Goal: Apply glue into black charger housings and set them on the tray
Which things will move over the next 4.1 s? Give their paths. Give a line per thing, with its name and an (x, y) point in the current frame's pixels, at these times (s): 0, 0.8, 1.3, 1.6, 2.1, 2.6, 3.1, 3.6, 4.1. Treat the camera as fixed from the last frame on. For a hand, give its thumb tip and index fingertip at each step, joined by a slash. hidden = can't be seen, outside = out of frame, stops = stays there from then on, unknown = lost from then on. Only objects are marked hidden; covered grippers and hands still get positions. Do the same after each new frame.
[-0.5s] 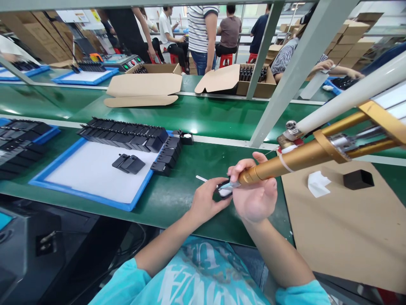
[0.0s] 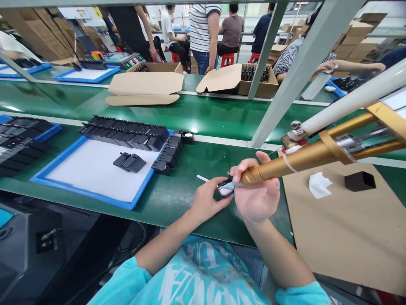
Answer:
black charger housing: (225, 187) (210, 190) (212, 190) (213, 192) (212, 192) (216, 193) (219, 194) stops
gold pneumatic glue dispenser: (315, 153) (315, 148) (315, 147) (314, 146) (313, 147) (312, 147) (311, 147) (309, 145) (299, 154)
left hand: (230, 194)/(228, 180) (217, 199)/(217, 179) (213, 192)/(220, 188) (214, 195)/(221, 183) (220, 192)/(218, 185) (222, 192)/(221, 187) (225, 195)/(218, 186) (224, 197)/(223, 177) (227, 203)/(227, 185)
right hand: (276, 177)/(258, 156) (274, 170)/(264, 160) (274, 169)/(265, 159) (273, 169)/(265, 158) (273, 169)/(263, 159) (272, 169)/(264, 159) (273, 169)/(264, 159) stops

